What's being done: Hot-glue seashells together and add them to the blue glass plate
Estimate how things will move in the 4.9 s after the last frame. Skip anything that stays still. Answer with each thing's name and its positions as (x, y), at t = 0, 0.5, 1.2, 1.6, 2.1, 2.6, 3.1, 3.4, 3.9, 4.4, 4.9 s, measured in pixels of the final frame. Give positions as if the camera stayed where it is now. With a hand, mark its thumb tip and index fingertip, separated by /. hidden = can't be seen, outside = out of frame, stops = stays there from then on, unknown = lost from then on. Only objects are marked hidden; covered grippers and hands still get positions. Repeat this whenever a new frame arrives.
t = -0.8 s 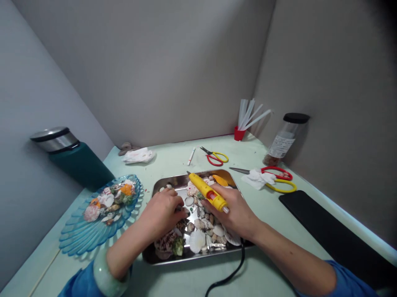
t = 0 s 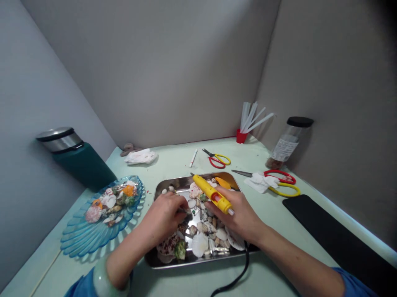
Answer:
yellow hot glue gun: (212, 193) (212, 194) (212, 194) (219, 186) (214, 192) (217, 189) (219, 194) (217, 207) (207, 220) (208, 220) (207, 224)
small silver metal clip: hidden hidden hidden (191, 214) (202, 216) (201, 213) (190, 203) (179, 195) (177, 195) stops
left hand: (183, 213)/(188, 212) (187, 216)/(188, 223) (188, 224)/(189, 229) (191, 213)/(190, 216) (201, 217)/(201, 219) (198, 217)/(200, 218) (189, 207)/(188, 208) (178, 199)/(178, 201) (176, 198)/(176, 201) stops
right hand: (207, 203)/(211, 204) (209, 203)/(212, 205) (207, 203)/(211, 204) (209, 200)/(208, 198) (203, 206)/(203, 204) (204, 205)/(204, 202) (208, 207)/(208, 204) (210, 216)/(210, 214) (205, 225)/(201, 220) (205, 222)/(202, 218) (204, 229)/(202, 223)

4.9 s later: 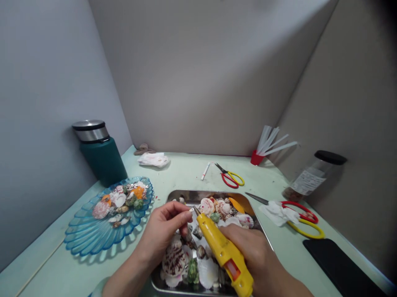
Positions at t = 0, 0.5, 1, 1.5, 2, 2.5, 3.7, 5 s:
left hand: (192, 212)/(191, 216) (190, 211)/(191, 213) (185, 215)/(191, 213) (184, 216)/(190, 213) (189, 209)/(187, 211) (190, 210)/(188, 214) (192, 213)/(191, 217) (193, 213)/(192, 216)
right hand: (221, 257)/(218, 249) (222, 253)/(217, 244) (221, 253)/(218, 246) (220, 256)/(220, 252) (222, 254)/(218, 246) (224, 251)/(219, 240) (221, 254)/(218, 248) (221, 253)/(219, 249)

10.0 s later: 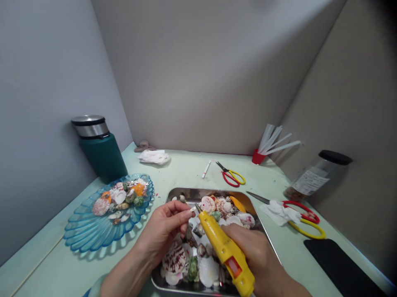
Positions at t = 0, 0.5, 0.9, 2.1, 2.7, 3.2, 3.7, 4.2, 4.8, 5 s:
yellow hot glue gun: (225, 250) (226, 250) (226, 247) (254, 211) (262, 216) (254, 208) (249, 211) (245, 220) (238, 221) (237, 222)
small silver metal clip: (194, 210) (194, 210) (194, 210) (207, 217) (225, 226) (223, 227) (221, 227) (219, 228) stops
gray-green and white spiral seashell: (198, 229) (198, 229) (198, 229) hidden hidden (201, 227) (208, 219) (215, 226) (214, 229) (213, 230)
left hand: (193, 211)/(190, 212) (193, 213)/(190, 214) (194, 212)/(190, 214) (206, 218)/(200, 218) (225, 229)/(220, 233) (201, 232)/(206, 225) (207, 225)/(210, 213) (215, 236)/(215, 222) (216, 237)/(217, 225) (215, 238)/(214, 226)
right hand: (220, 254)/(221, 250) (221, 255)/(220, 249) (222, 251)/(220, 246) (231, 227)/(230, 207) (232, 224)/(230, 221) (232, 217)/(235, 209) (230, 220)/(228, 214) (228, 231)/(225, 221) (227, 235)/(223, 223) (226, 235)/(222, 224)

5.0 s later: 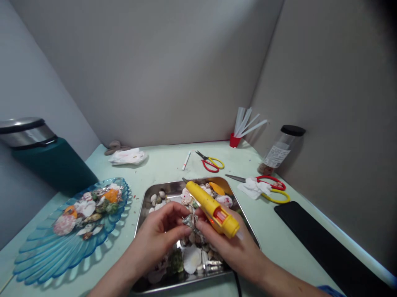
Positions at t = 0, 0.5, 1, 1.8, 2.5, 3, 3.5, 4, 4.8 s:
yellow hot glue gun: (211, 208) (211, 206) (209, 210) (210, 211) (212, 209) (220, 205) (218, 208) (216, 211) (216, 213)
left hand: (191, 228)/(190, 216) (191, 228)/(190, 217) (191, 229)/(190, 218) (192, 230)/(193, 219) (191, 227)/(192, 218) (188, 217)/(186, 212) (189, 224)/(187, 214) (192, 228)/(189, 214) (193, 229)/(188, 216)

